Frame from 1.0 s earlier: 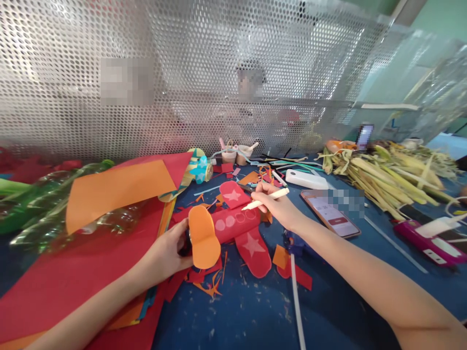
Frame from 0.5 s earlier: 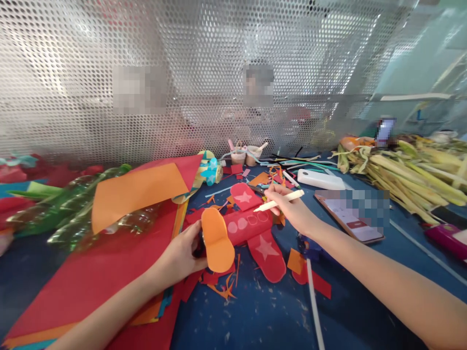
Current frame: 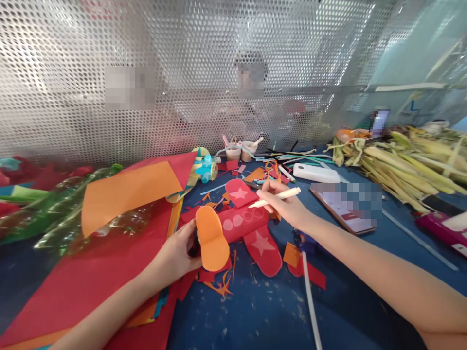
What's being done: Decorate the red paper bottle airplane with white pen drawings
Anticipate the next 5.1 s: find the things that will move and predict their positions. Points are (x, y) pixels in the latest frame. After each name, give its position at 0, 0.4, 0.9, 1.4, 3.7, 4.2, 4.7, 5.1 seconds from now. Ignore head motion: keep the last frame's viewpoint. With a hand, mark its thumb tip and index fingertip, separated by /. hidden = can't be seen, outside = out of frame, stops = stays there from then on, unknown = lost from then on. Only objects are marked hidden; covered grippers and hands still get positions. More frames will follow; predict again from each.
right hand: (257, 192)/(268, 200) (254, 199)/(267, 203) stops

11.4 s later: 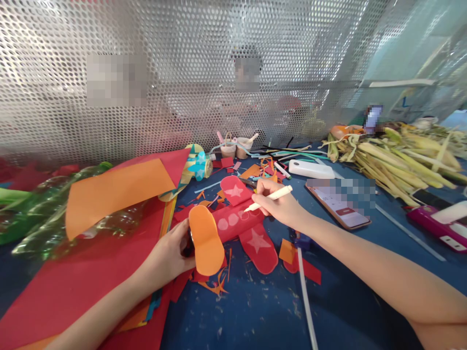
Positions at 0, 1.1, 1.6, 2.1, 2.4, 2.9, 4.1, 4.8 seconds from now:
white pen: (269, 199) (270, 198) (271, 193) (271, 199) (275, 217) (273, 216) (274, 215) (269, 217)
right hand: (252, 198)/(263, 202) (253, 197)/(264, 200) (256, 183)/(263, 196) (252, 194)/(261, 202) (255, 214)/(268, 220) (253, 215)/(266, 219) (257, 214)/(269, 218) (249, 217)/(262, 219)

